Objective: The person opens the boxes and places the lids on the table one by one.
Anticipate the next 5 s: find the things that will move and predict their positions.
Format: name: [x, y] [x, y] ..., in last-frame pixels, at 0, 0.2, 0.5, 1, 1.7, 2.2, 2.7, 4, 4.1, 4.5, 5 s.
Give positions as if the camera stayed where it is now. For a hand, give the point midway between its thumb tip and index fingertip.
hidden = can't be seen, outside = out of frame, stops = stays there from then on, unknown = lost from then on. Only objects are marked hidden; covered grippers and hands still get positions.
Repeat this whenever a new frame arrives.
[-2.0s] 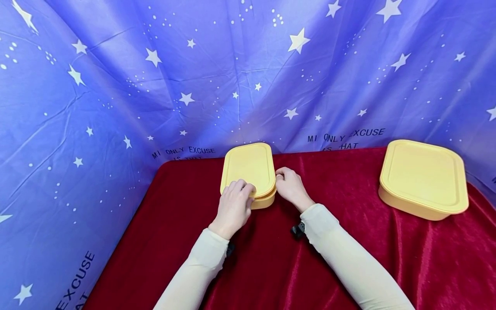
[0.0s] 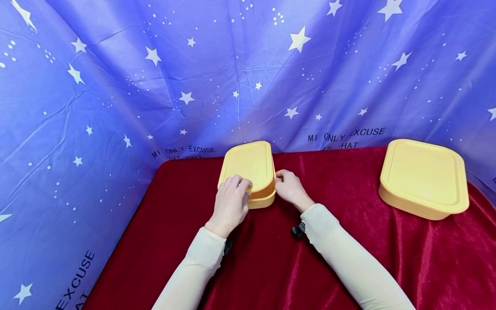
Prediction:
left hand: [256, 191] [255, 190] [254, 190] [253, 188] [253, 187] [252, 185] [250, 184] [247, 181] stops

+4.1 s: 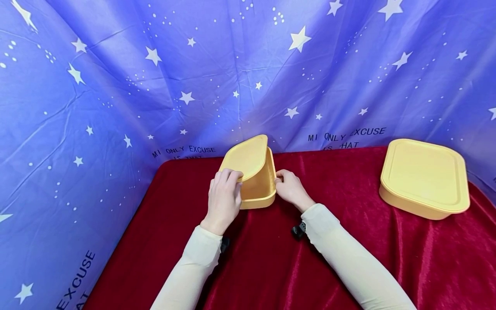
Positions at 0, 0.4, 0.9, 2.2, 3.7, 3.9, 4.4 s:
yellow plastic lid: [243, 160] [244, 159] [243, 159] [239, 154] [232, 148] [230, 147] [225, 148]
left hand: [247, 181] [247, 180] [245, 179] [238, 175] [227, 170] [226, 169] [221, 168]

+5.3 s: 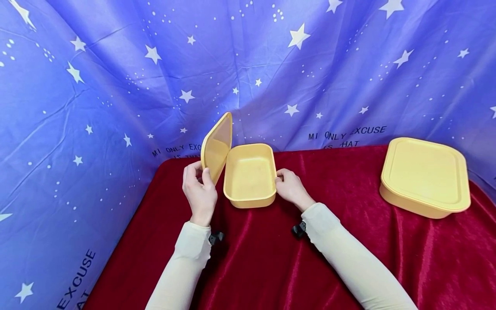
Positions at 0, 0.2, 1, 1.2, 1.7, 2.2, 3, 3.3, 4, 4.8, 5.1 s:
yellow plastic lid: [217, 149] [215, 149] [211, 150] [210, 151] [207, 151] [205, 153] [200, 156] [199, 157] [197, 159] [196, 163] [195, 165]
left hand: [212, 167] [210, 168] [204, 169] [203, 169] [200, 171] [197, 171] [192, 174] [191, 175] [188, 178] [186, 181] [187, 184]

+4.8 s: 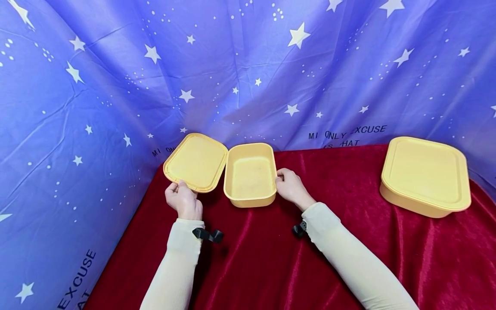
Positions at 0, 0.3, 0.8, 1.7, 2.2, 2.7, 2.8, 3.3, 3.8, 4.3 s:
yellow plastic lid: [196, 163] [195, 165] [195, 168] [194, 170] [194, 172] [194, 173] [195, 173] [196, 174] stops
left hand: [186, 181] [187, 184] [186, 184] [188, 187] stops

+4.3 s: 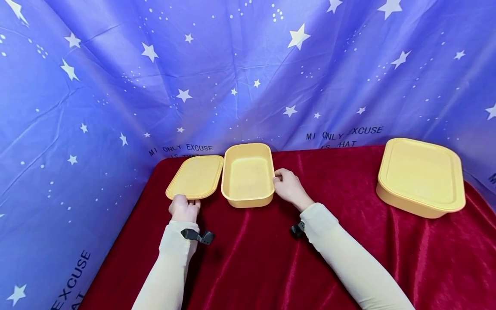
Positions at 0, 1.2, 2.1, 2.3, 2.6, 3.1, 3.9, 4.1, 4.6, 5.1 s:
left hand: [186, 190] [185, 202] [185, 207] [185, 208] [185, 208] [185, 208] [198, 195] [205, 191] [221, 185] [237, 180]
right hand: [280, 177] [280, 177] [281, 177] [280, 177] [281, 177] [280, 177] [281, 177] [282, 175] [291, 171] [303, 171]

